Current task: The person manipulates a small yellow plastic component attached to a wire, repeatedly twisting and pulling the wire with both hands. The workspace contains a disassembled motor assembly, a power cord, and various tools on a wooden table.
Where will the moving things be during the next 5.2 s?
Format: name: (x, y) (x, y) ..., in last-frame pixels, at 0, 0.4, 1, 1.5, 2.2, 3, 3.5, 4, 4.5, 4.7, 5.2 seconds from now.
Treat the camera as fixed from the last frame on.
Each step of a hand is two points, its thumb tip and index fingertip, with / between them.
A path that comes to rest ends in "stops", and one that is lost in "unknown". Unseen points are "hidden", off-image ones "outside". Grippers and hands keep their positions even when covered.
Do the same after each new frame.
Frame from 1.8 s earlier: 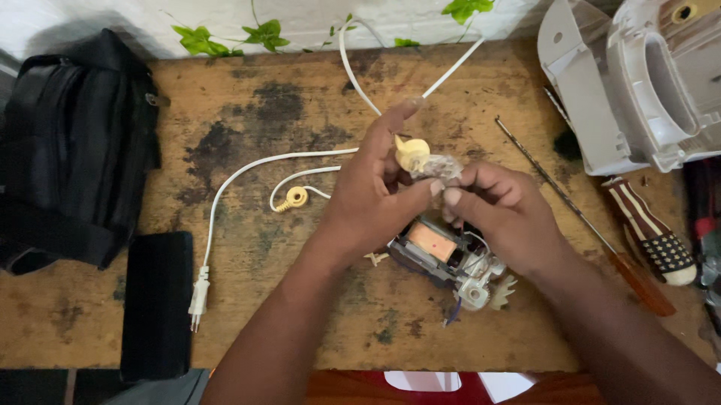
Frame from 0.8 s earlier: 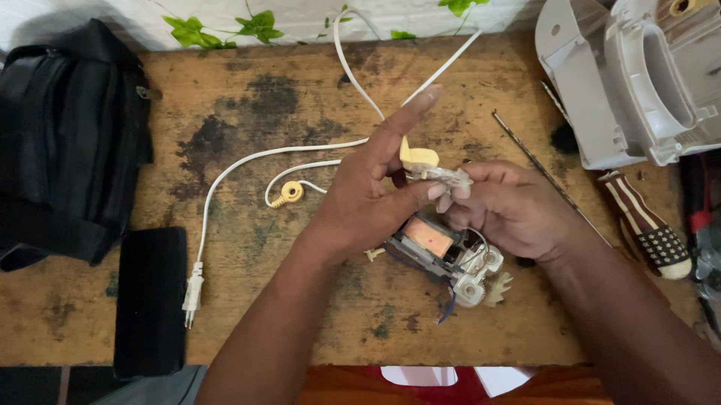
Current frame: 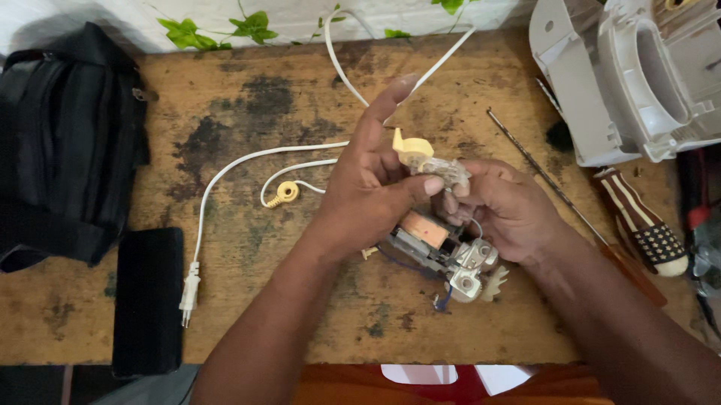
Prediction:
clear plastic switch with yellow knob: (429, 161) (420, 146) (418, 147) (423, 152) (423, 150) (417, 156) (416, 159) (422, 157) (418, 155) (413, 154) (412, 159)
left hand: (443, 182)/(414, 82) (433, 168)/(397, 86) (429, 169)/(391, 82) (437, 173)/(399, 86) (436, 173)/(403, 89) (420, 163)/(419, 133) (419, 166)/(420, 142) (424, 170)/(425, 139) (423, 160)/(421, 137) (417, 160)/(415, 137) (413, 167)/(418, 143)
right hand: (456, 195)/(450, 202) (451, 177)/(441, 190) (458, 188)/(440, 177) (458, 195)/(444, 186) (444, 187)/(443, 183) (451, 185)/(451, 175) (451, 189)/(454, 194) (444, 181)/(439, 192) (448, 183)/(448, 200) (441, 183)/(442, 188) (452, 192)/(449, 189)

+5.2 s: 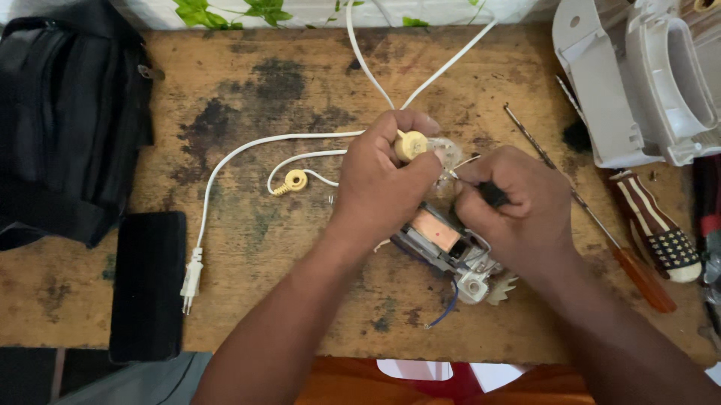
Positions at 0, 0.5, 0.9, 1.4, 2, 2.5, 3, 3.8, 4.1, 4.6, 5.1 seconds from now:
clear plastic switch with yellow knob: (429, 151) (431, 154) (433, 151) (438, 156) (435, 155) (435, 151) (447, 153) (447, 141) (447, 144) (447, 143) (456, 134)
left hand: (430, 159)/(436, 134) (442, 159)/(440, 136) (436, 156)/(437, 135) (444, 159)/(442, 141) (435, 164)/(437, 140) (439, 156)/(435, 137) (452, 166)/(449, 135) (445, 162)/(437, 98) (445, 150)/(445, 115) (412, 122)/(430, 97) (348, 107)/(349, 98)
right hand: (468, 186)/(465, 183) (467, 187)/(467, 187) (472, 186)/(482, 193) (474, 187)/(486, 202) (474, 194)/(485, 200) (464, 178)/(465, 173) (465, 171)/(464, 181) (463, 178)/(464, 174) (464, 179)/(462, 177) (466, 179)/(462, 185) (470, 173)/(470, 176)

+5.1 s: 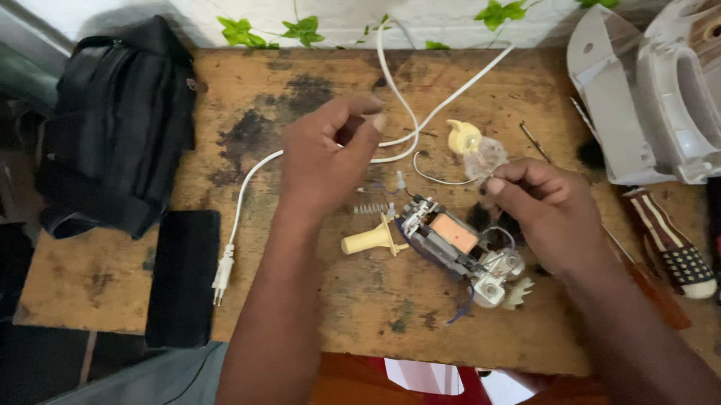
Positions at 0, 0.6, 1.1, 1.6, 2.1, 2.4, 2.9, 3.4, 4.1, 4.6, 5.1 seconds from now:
clear plastic switch with yellow knob: (475, 149) (475, 149) (472, 150) (471, 151) (471, 151) (469, 152) (468, 151) (461, 161) (463, 159) (474, 152) (470, 154)
blue motor wire: (465, 305) (465, 305) (465, 305) (467, 310) (415, 294) (402, 229) (415, 228) (414, 234) (477, 286) stops
left hand: (378, 121)/(380, 113) (380, 152)/(388, 149) (423, 260)/(426, 252) (468, 327)/(453, 287) (440, 301)/(440, 305) (381, 208)/(400, 182) (440, 161)/(444, 131) (442, 171)/(439, 124) (453, 152)/(442, 121) (471, 154)/(462, 121) (473, 151)/(460, 128)

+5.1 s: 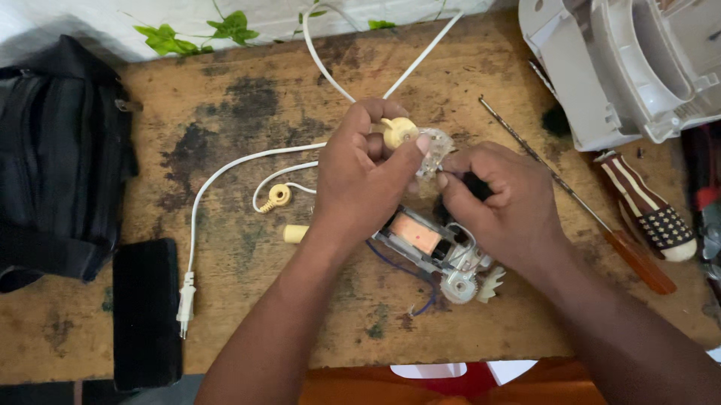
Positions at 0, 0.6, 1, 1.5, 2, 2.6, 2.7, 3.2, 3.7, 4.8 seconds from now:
clear plastic switch with yellow knob: (418, 143) (418, 147) (420, 138) (429, 145) (438, 150) (417, 143) (415, 142) (414, 143) (416, 147) (418, 147)
left hand: (419, 140)/(404, 115) (419, 143)/(407, 121) (419, 141)/(404, 110) (434, 155)/(421, 124) (443, 159)/(430, 132) (422, 143)/(403, 124) (416, 143)/(401, 122) (415, 139)/(400, 122) (417, 141)/(403, 125) (433, 146)/(398, 129)
right hand: (438, 174)/(445, 173) (444, 178)/(444, 179) (454, 163)/(444, 168) (450, 166)/(456, 172) (457, 171)/(468, 175) (445, 176)/(441, 172) (443, 175)/(440, 179) (446, 178)/(441, 183) (452, 181)/(454, 197) (454, 177)/(460, 187)

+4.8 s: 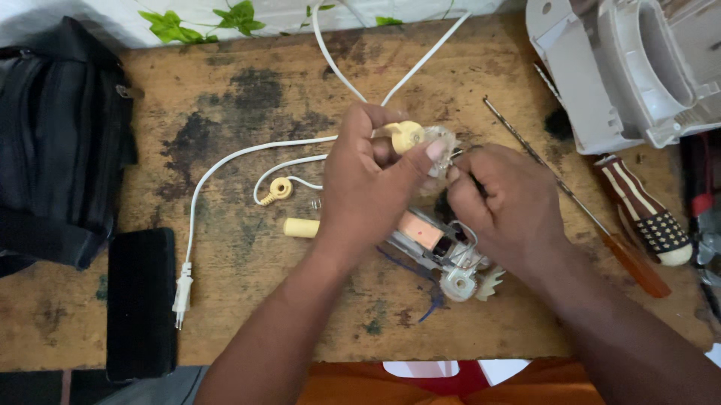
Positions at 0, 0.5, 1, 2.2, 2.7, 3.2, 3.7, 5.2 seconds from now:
clear plastic switch with yellow knob: (424, 144) (421, 145) (423, 144) (425, 143) (430, 131) (456, 129) (480, 115) (500, 121)
left hand: (440, 143)/(405, 125) (421, 137)/(396, 124) (425, 145)/(407, 119) (441, 149)/(412, 118) (439, 162)/(428, 100) (454, 165)/(401, 60) (476, 174)/(467, 159) (482, 174)/(470, 201)
right hand: (458, 175)/(463, 186) (459, 180)/(454, 186) (453, 181)/(439, 190) (456, 183)/(454, 205) (457, 172)/(441, 182) (466, 148)/(463, 144) (486, 127)/(497, 131) (503, 127)/(499, 150)

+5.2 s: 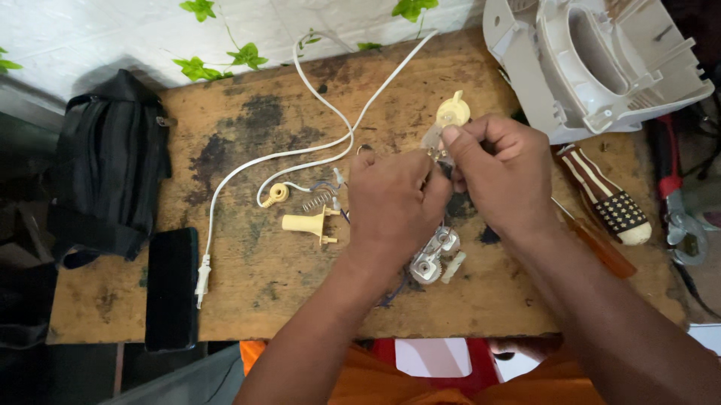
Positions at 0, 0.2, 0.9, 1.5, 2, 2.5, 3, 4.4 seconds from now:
clear plastic switch with yellow knob: (447, 123) (449, 121) (444, 121) (444, 130) (441, 166) (438, 166) (438, 165) (432, 168)
left hand: (430, 168)/(420, 191) (432, 170)/(425, 183) (422, 166)/(429, 177) (355, 137)/(373, 132) (325, 176)/(330, 157) (354, 199)/(354, 205) (361, 191)/(356, 195) (353, 213)/(361, 199)
right hand: (450, 127)/(450, 148) (453, 124)/(455, 144) (447, 125)/(449, 142) (450, 132)/(461, 157) (443, 164)/(463, 186) (441, 167)/(463, 185) (440, 166)/(464, 187) (456, 161)/(464, 165)

